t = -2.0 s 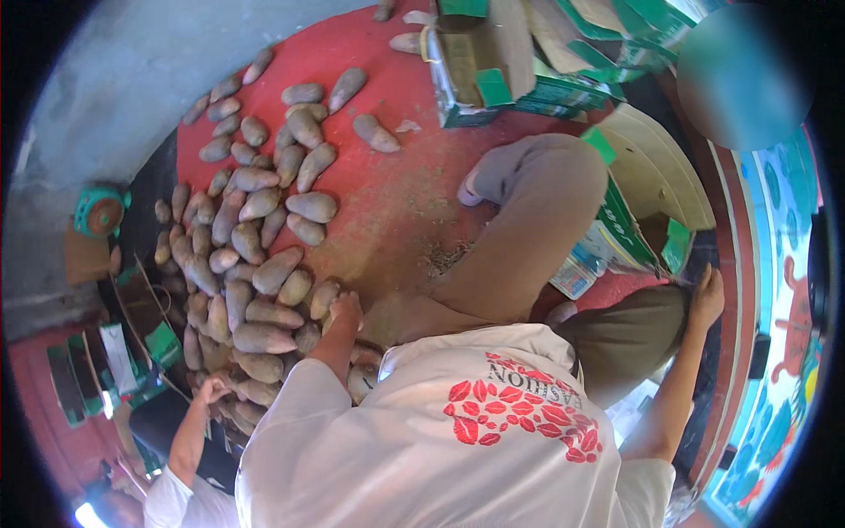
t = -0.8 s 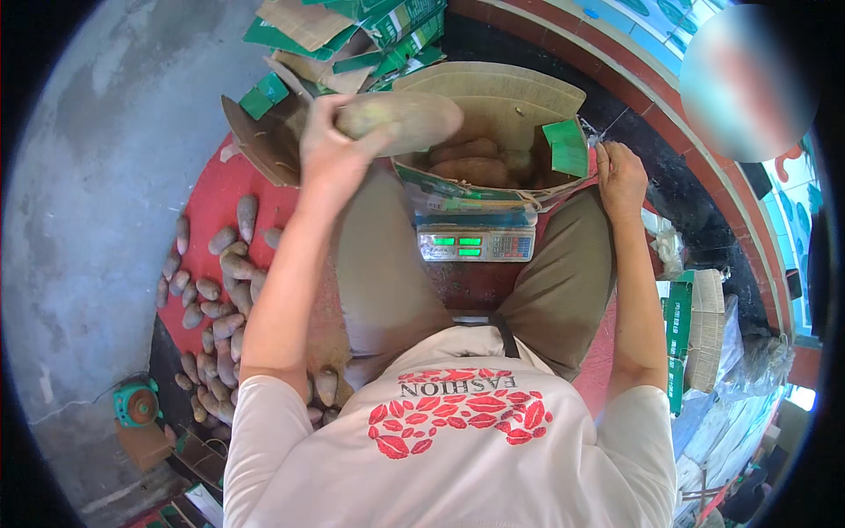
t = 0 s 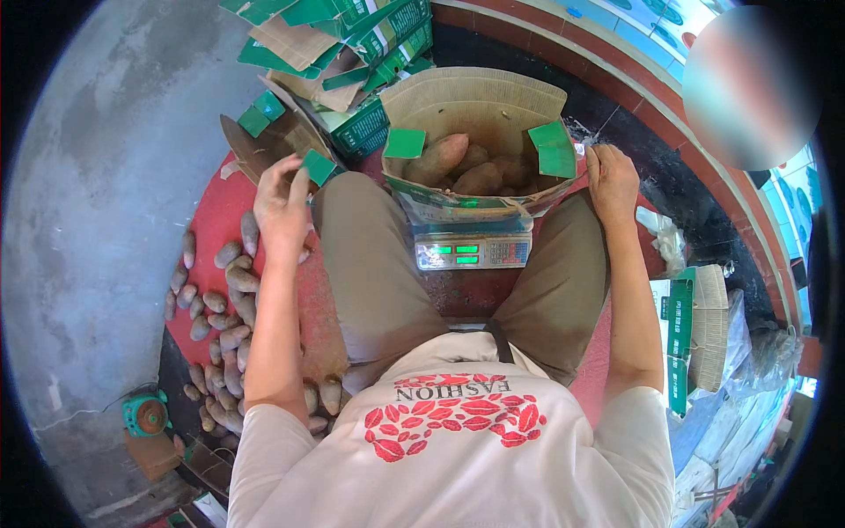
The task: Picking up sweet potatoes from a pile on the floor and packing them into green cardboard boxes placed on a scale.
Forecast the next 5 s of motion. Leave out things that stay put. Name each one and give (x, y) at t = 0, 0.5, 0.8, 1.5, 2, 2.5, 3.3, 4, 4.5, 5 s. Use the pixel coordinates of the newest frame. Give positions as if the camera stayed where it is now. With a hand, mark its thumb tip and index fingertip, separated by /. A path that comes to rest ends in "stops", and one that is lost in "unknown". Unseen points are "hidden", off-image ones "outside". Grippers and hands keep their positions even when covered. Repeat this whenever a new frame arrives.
left hand: (306, 173)/(302, 164) (315, 300)/(309, 299) (341, 357)/(334, 353) (372, 407)/(365, 401) (377, 411)/(373, 407) (364, 407)/(360, 403) (324, 316)/(323, 314) (410, 187)/(419, 169) (417, 171)/(409, 162) (415, 174)/(412, 164)
right hand: (591, 151)/(597, 155) (588, 147)/(596, 152) (589, 147)/(596, 153) (583, 143)/(593, 149) (581, 141)/(591, 147) (582, 141)/(592, 147) (580, 124)/(584, 126) (526, 135)/(534, 144) (520, 104)/(531, 106) (487, 87)/(485, 74)

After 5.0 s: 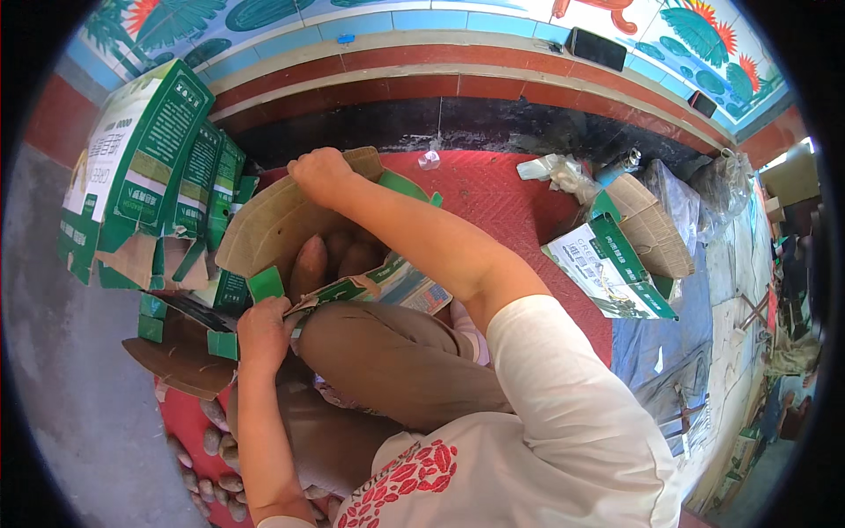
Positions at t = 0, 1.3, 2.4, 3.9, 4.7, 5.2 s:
green cardboard box of sweet potatoes: (323, 244) (603, 314) (559, 388) stops
empty green box with yellow handles: (618, 251) (618, 251) (630, 251) (381, 162) (333, 251) (326, 263)
left hand: (297, 317)/(289, 310) (544, 349)/(538, 349) (324, 267)/(325, 258) (300, 298)/(296, 292) (266, 308)/(253, 296) (271, 301)/(260, 293)
right hand: (307, 182)/(298, 169) (638, 285)/(639, 286) (620, 277)/(624, 274) (486, 173)/(474, 171) (362, 284)/(358, 280) (371, 295)/(370, 277)

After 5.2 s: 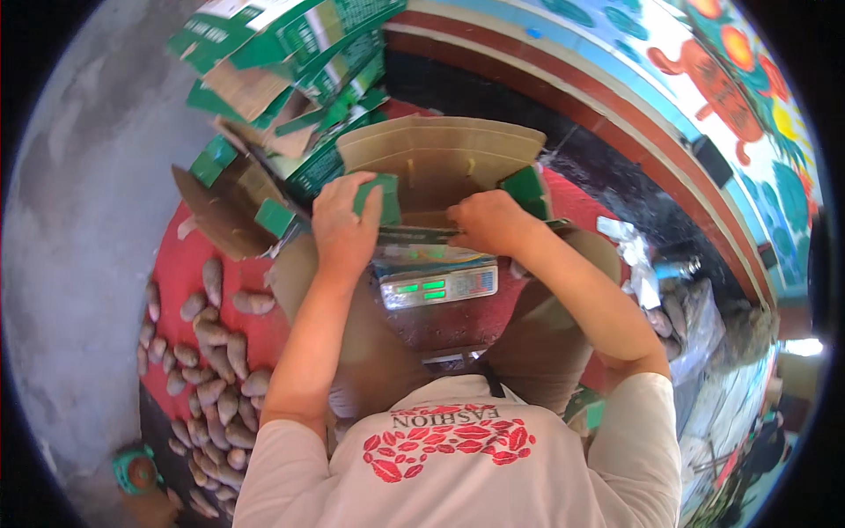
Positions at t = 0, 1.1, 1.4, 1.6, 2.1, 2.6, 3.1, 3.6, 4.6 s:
empty green box with yellow handles: (442, 191) (429, 187) (428, 186) (434, 182) (441, 180) (443, 174) (445, 173) (452, 174) (457, 176)
left hand: (379, 193)/(373, 180) (386, 206)/(378, 194) (383, 205)/(375, 194) (380, 204)/(374, 195) (382, 204)/(378, 196) (387, 204)/(385, 197) (388, 203)/(384, 197) (385, 206)/(386, 196) (281, 303)/(277, 292)
right hand: (458, 242)/(464, 226) (457, 224)/(454, 219) (442, 235)/(451, 212) (452, 192)/(458, 187) (455, 184)/(472, 183) (452, 189)/(473, 188) (450, 189)/(470, 190) (446, 183)/(448, 177) (431, 201)/(438, 196)

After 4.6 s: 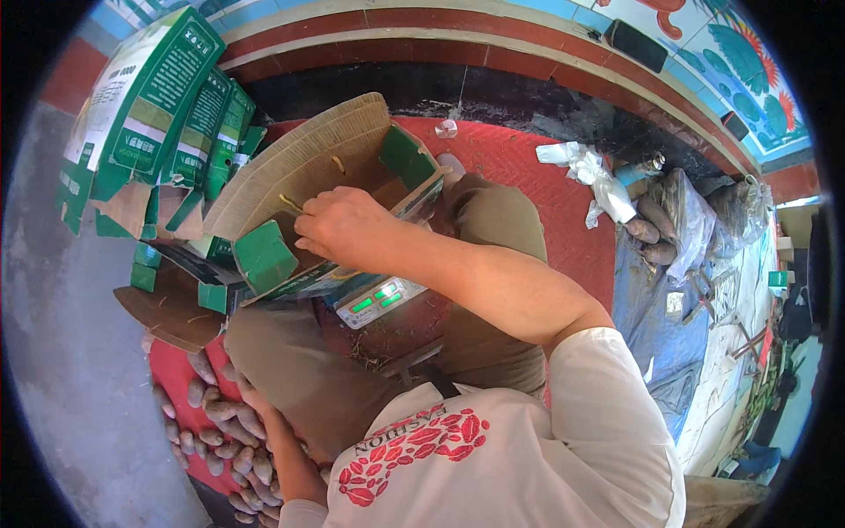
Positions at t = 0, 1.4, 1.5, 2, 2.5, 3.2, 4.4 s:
empty green box with yellow handles: (323, 205) (309, 220) (299, 226) (293, 219) (316, 206) (307, 209) (303, 221)
left hand: (258, 368)/(251, 360) (389, 376)/(385, 374) (377, 386)/(374, 383) (365, 357)/(360, 349) (369, 335)/(364, 325) (337, 348)/(329, 338) (311, 401)/(304, 394)
right hand: (310, 243)/(314, 235) (342, 233)/(338, 225) (334, 238)/(328, 228) (325, 257)/(323, 246) (313, 259)/(320, 248) (322, 241)/(326, 227) (402, 212)/(376, 184)

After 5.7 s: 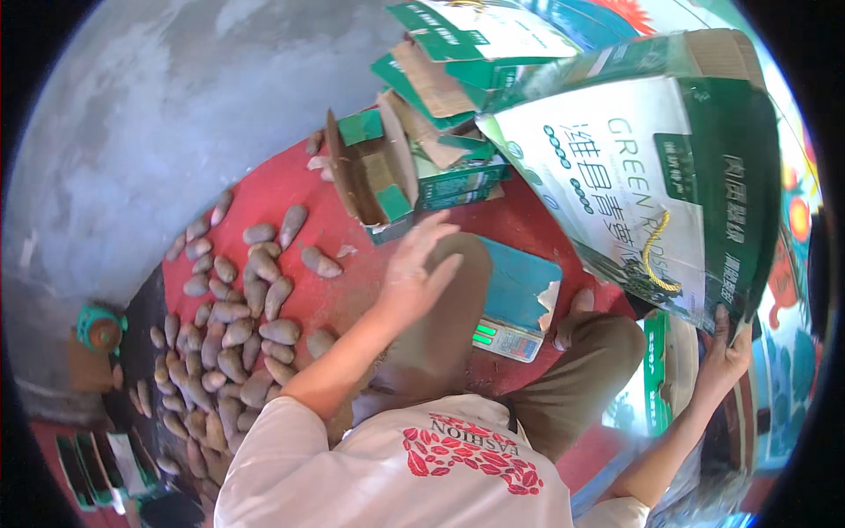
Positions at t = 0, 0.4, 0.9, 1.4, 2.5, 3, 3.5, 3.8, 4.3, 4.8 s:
empty green box with yellow handles: (640, 172) (469, 110) (285, 190) (230, 171) (511, 10) (507, 12) (516, 15) stops
left hand: (455, 259)/(453, 231) (448, 271)/(385, 203) (335, 279)/(270, 254) (291, 302)/(222, 275) (347, 252)/(318, 216) (358, 258)/(334, 226) (438, 237)/(437, 178) (587, 268)/(593, 186) (542, 236)/(536, 184) (552, 250)/(558, 190)
right hand: (725, 312)/(733, 300) (624, 218)/(641, 187) (346, 256)/(339, 249) (309, 275)/(296, 256) (563, 12)/(555, 10) (579, 6)/(560, 15) (624, 50)/(589, 42) (600, 58)/(566, 47) (607, 69)/(582, 59) (606, 76)/(582, 69)

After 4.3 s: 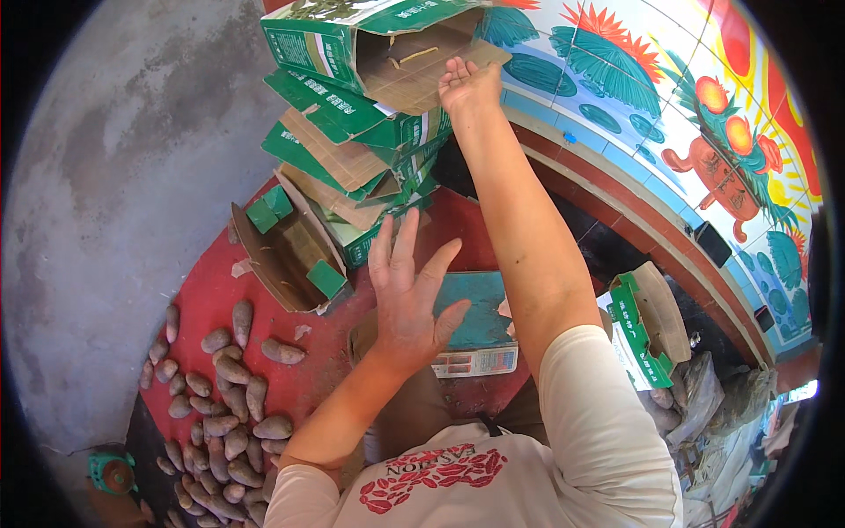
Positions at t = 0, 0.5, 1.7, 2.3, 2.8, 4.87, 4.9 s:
empty green box with yellow handles: (383, 42) (383, 44) (367, 43) (361, 44) (374, 57) hidden hidden
left hand: (479, 301)/(456, 245) (494, 303)/(482, 243) (443, 280)/(424, 245) (441, 281)/(425, 247) (435, 273)/(422, 241) (440, 284)/(427, 253) (445, 282)/(431, 252)
right hand: (499, 65)/(469, 62) (500, 72)/(472, 72) (412, 91)/(459, 78) (428, 77)/(451, 64) (470, 87)/(476, 86) (524, 323)/(506, 336) (528, 321)/(510, 335)

